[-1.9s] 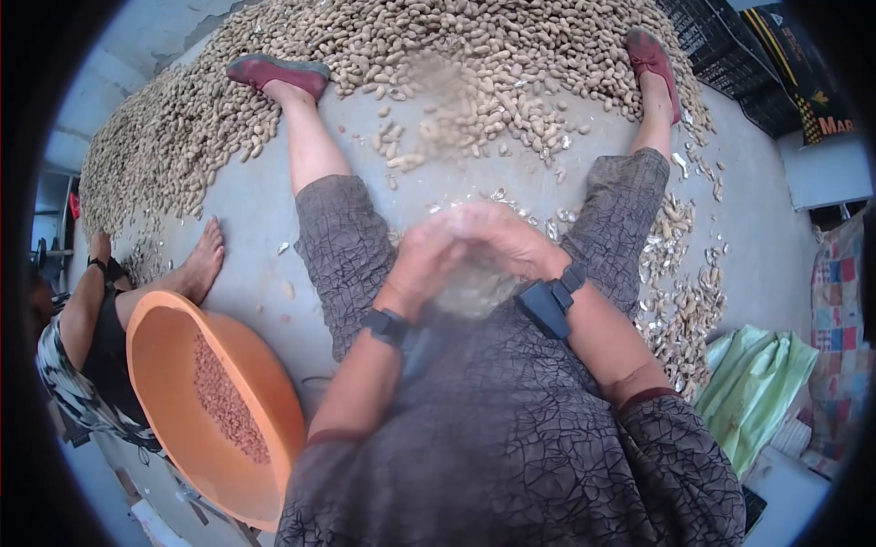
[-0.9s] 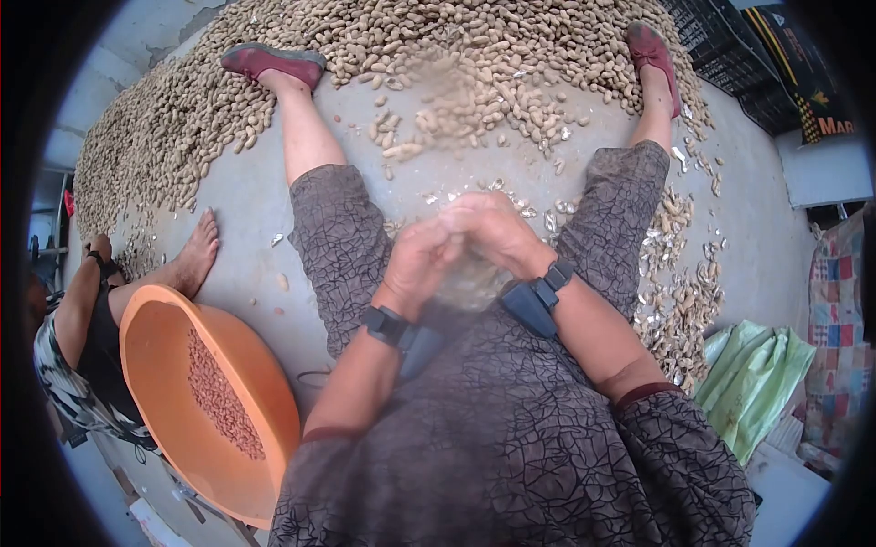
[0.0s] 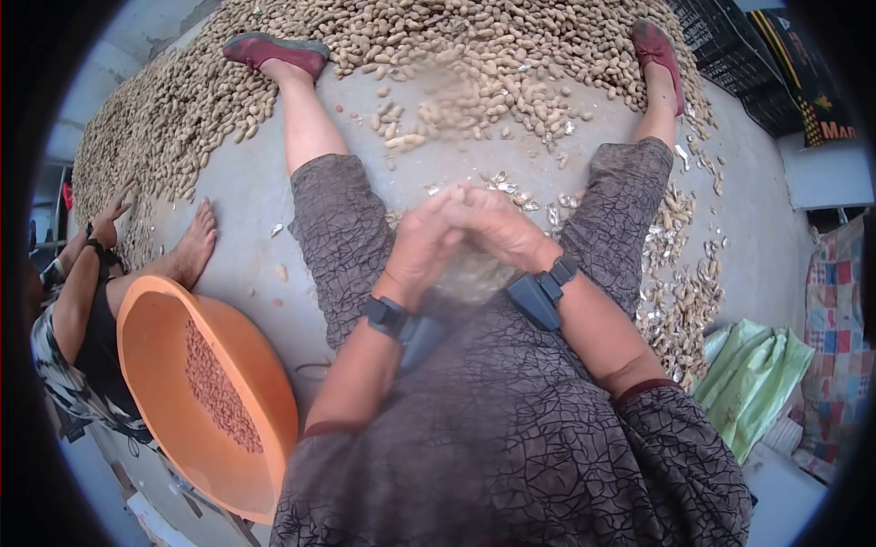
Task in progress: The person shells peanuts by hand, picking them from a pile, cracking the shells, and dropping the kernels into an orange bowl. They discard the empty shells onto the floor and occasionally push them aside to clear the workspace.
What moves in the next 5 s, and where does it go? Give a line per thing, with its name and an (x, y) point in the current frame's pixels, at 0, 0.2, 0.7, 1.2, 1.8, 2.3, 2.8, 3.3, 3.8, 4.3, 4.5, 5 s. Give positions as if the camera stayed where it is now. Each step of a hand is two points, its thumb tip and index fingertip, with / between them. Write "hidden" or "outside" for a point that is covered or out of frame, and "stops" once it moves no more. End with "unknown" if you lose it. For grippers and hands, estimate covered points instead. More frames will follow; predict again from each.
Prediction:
peanut pod: (454, 200) (463, 202) (459, 200) (467, 201) (465, 216) (461, 217) (471, 201) (467, 209) (464, 219) (470, 211) (456, 224) hidden
left hand: (455, 205)/(467, 187) (460, 215)/(475, 203) (457, 208)/(474, 198) (450, 202)/(458, 189) (467, 228)/(464, 232) (454, 212)/(459, 218) (422, 200)/(432, 199) (471, 230)/(460, 230) (473, 235)/(465, 239) (446, 208)/(460, 226) (444, 200)/(463, 226) (439, 199)/(449, 205)
right hand: (447, 206)/(442, 214) (452, 210)/(444, 215) (449, 205)/(443, 212) (465, 217)/(473, 225) (467, 238)/(475, 242) (466, 224)/(468, 230) (470, 212)/(470, 220) (471, 219)/(469, 226) (474, 222)/(473, 227) (469, 222)/(471, 227) (459, 238)/(465, 233) (470, 240)/(475, 232)

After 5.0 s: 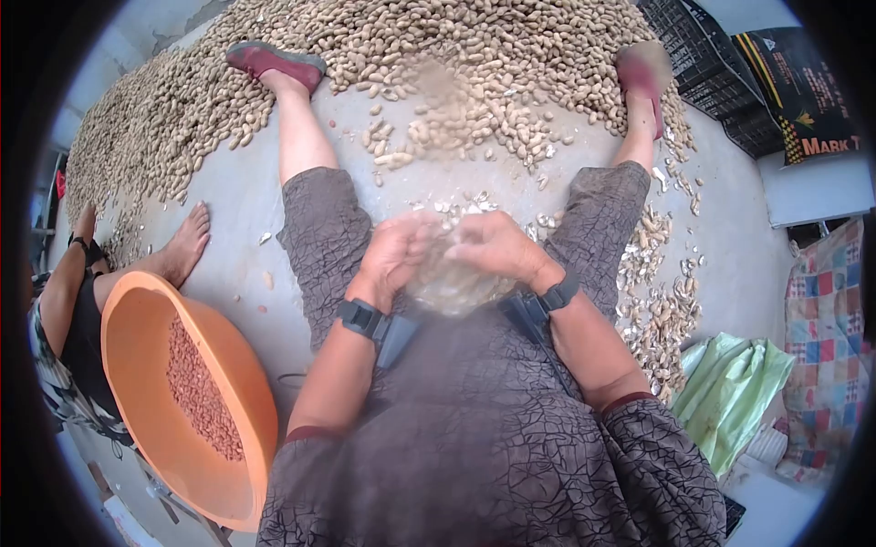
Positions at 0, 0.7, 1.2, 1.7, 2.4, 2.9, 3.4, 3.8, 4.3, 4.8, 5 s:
peanut pod: hidden (539, 136) (521, 162) (449, 198) (448, 213) (446, 215) (449, 218) (450, 216) (447, 215) (442, 214) (434, 213)
left hand: (424, 214)/(433, 221) (420, 197)/(430, 202) (422, 202)/(433, 207) (437, 205)/(444, 203) (446, 219)/(446, 214) (442, 222)/(442, 220) (445, 229)/(448, 229) (446, 226)/(447, 228) (444, 219)/(446, 219) (438, 213)/(441, 219) (425, 203)/(429, 206)
right hand: (452, 253)/(457, 246) (539, 154)/(539, 149) (518, 164)/(521, 164) (449, 205)/(451, 204) (454, 215)/(452, 215) (451, 220)/(449, 222) (453, 224)/(452, 227) (455, 220)/(454, 225) (457, 216)/(452, 217) (452, 216)/(449, 221) (451, 212)/(447, 211)

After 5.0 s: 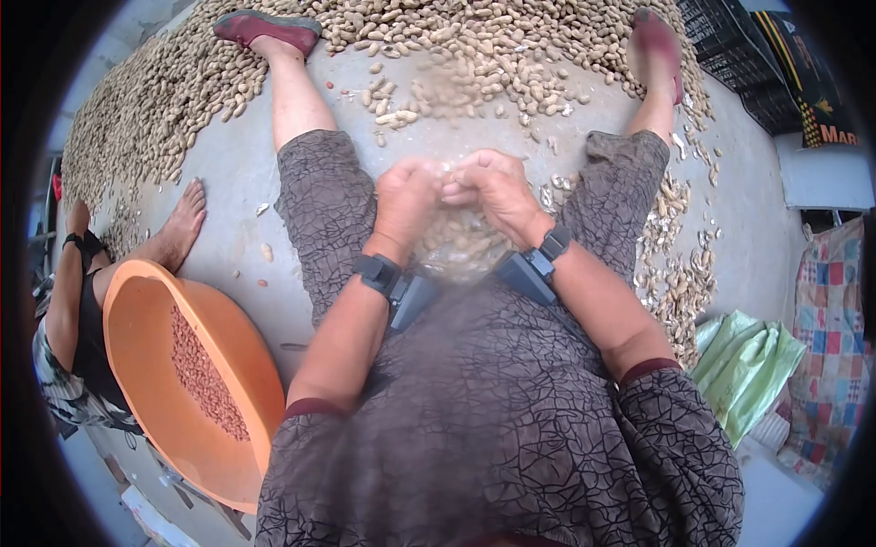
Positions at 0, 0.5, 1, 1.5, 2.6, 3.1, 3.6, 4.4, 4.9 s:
peanut pod: hidden hidden hidden (528, 114) (474, 146) (453, 160) (456, 171) (463, 176) (455, 172)
left hand: (432, 163)/(437, 166) (432, 171)/(445, 183) (447, 183)/(459, 184) (437, 176)/(452, 180) (439, 170)/(454, 167) (441, 171)/(450, 171) (457, 189)/(461, 187) (462, 193)/(471, 184) (454, 185)/(464, 179)
right hand: (462, 173)/(456, 172) (461, 175)/(453, 177) (461, 178)/(459, 179) (529, 121)/(532, 122) (474, 140)/(468, 137) (450, 158)/(445, 151) (458, 177)/(462, 168) (462, 175)/(470, 177) (457, 169)/(464, 176)

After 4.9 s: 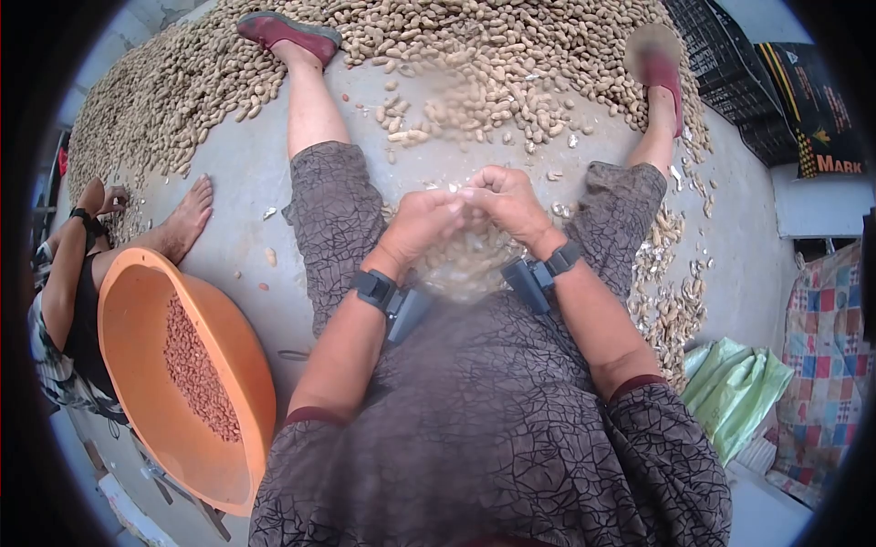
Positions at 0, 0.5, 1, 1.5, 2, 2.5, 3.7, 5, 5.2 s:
peanut pod: (463, 194) (465, 202) (469, 194) (461, 190) (458, 192) (459, 197) (455, 191) (477, 171) (470, 177)
left hand: (462, 207)/(471, 202) (469, 213)/(473, 214) (466, 208)/(474, 208) (461, 197)/(466, 206) (448, 184)/(452, 203) (461, 199)/(453, 211) (448, 193)/(456, 198) (424, 180)/(436, 189) (448, 187)/(458, 201)
right hand: (466, 191)/(471, 198) (473, 198)/(471, 203) (480, 193)/(473, 197) (469, 183)/(462, 190) (463, 199)/(462, 204) (458, 216)/(468, 213) (459, 202)/(467, 202) (486, 178)/(476, 177) (481, 178)/(472, 177)

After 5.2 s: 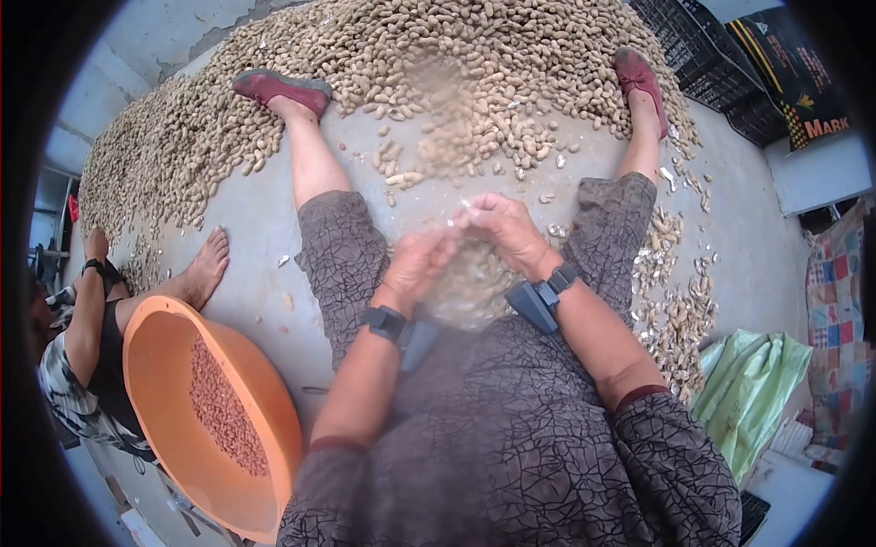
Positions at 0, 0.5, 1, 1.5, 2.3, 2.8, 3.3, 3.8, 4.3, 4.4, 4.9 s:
peanut pod: hidden hidden hidden hidden hidden hidden hidden hidden hidden (456, 259) (461, 242)
left hand: (442, 224)/(454, 235) (447, 232)/(454, 238) (452, 229)/(458, 240) (457, 232)/(465, 246) (463, 239)/(472, 245) (454, 230)/(462, 236) (419, 220)/(431, 224) (422, 221)/(434, 224) (423, 221)/(434, 227) (427, 222)/(438, 230) (459, 242)/(467, 248)
right hand: (470, 213)/(463, 212) (458, 227)/(458, 227) (458, 223)/(462, 228) (462, 221)/(465, 230) (468, 217)/(466, 233) (470, 222)/(465, 217) (459, 277)/(452, 270) (466, 304)/(464, 303) (469, 292)/(464, 287) (476, 273)/(474, 268) (468, 245)/(467, 240)

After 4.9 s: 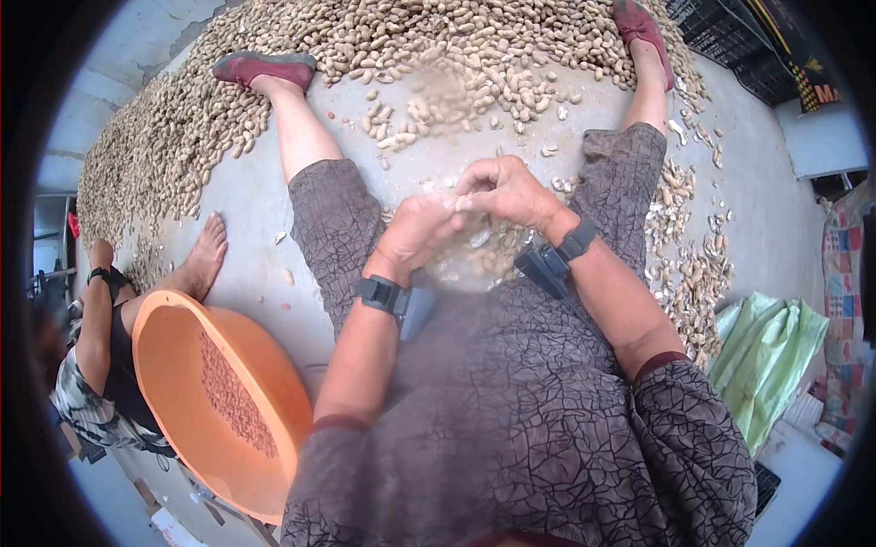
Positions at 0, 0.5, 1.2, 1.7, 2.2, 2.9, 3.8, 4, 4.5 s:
peanut pod: (456, 200) (441, 189) (451, 187) (446, 189) (448, 191) (444, 190) (454, 187) (455, 187) hidden
left hand: (454, 200)/(463, 206) (445, 190)/(454, 194) (450, 196)/(458, 203) (438, 184)/(454, 198) (442, 187)/(455, 205) (436, 185)/(449, 197) (443, 191)/(453, 195) (443, 191)/(452, 198) (431, 186)/(441, 193)
right hand: (463, 203)/(463, 198) (445, 195)/(444, 189) (449, 194)/(460, 196) (447, 195)/(455, 193) (452, 201)/(462, 200) (450, 200)/(452, 194) (460, 191)/(458, 183) (460, 188)/(459, 180) (480, 189)/(473, 179)

